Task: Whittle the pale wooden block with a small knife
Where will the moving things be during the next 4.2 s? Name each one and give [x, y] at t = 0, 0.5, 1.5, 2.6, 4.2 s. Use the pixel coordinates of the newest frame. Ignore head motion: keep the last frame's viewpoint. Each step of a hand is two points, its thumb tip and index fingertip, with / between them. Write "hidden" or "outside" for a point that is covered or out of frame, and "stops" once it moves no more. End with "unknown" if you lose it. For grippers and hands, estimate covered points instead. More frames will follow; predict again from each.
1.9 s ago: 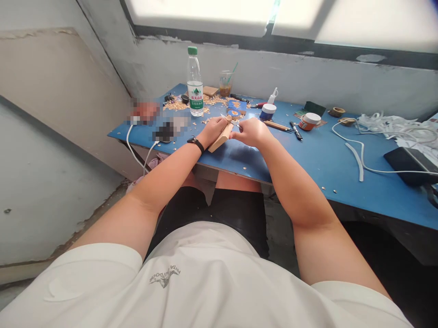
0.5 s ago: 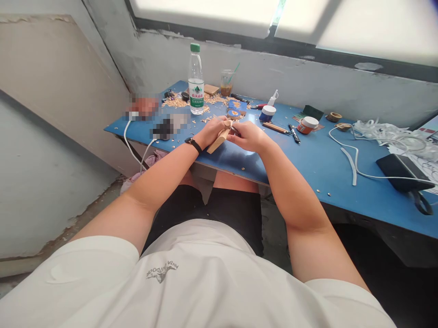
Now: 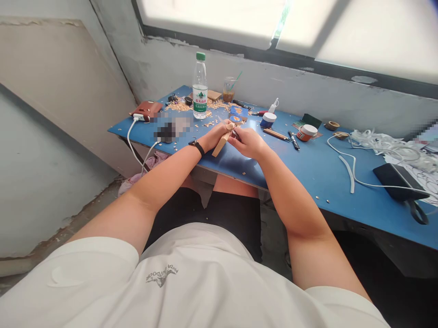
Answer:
left hand: [239, 122]/[230, 129] [235, 116]/[234, 131] [230, 111]/[228, 127] [234, 119]/[229, 129] [228, 109]/[225, 128]
right hand: [224, 138]/[234, 139] [222, 136]/[229, 138] [219, 135]/[230, 138] [225, 139]/[238, 142] [212, 135]/[232, 135]

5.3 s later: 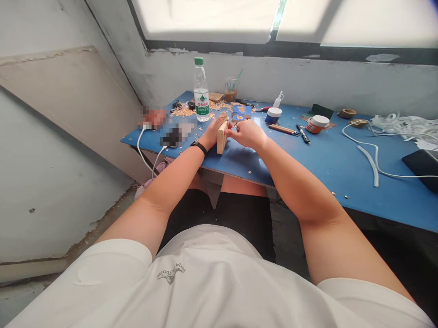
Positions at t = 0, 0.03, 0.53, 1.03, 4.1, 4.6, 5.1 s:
left hand: [223, 108]/[227, 126] [222, 107]/[227, 127] [224, 105]/[230, 127] [233, 114]/[229, 127] [227, 108]/[229, 131] [231, 111]/[228, 128] [232, 122]/[225, 127]

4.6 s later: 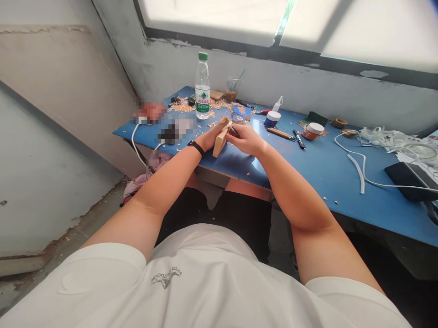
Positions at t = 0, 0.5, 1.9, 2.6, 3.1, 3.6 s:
left hand: [232, 112]/[228, 128] [232, 122]/[225, 127] [235, 110]/[228, 131] [233, 111]/[229, 130] [232, 108]/[227, 129] [236, 116]/[228, 132]

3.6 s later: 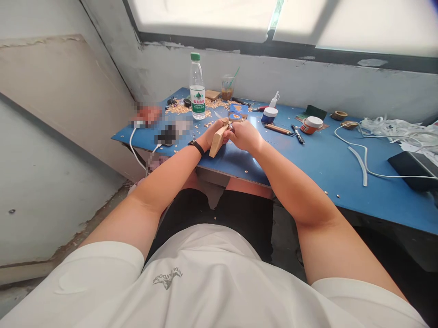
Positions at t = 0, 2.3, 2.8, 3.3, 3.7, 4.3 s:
right hand: [217, 130]/[230, 134] [219, 137]/[234, 135] [216, 134]/[235, 138] stops

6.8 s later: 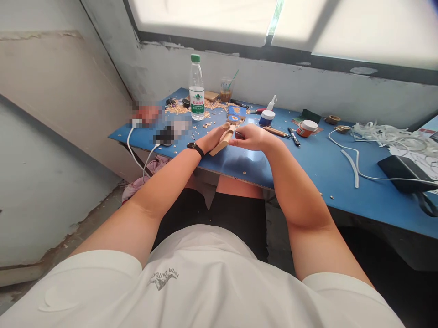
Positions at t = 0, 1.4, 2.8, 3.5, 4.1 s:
left hand: [236, 117]/[227, 134] [230, 131]/[228, 138] [228, 123]/[227, 136] unknown

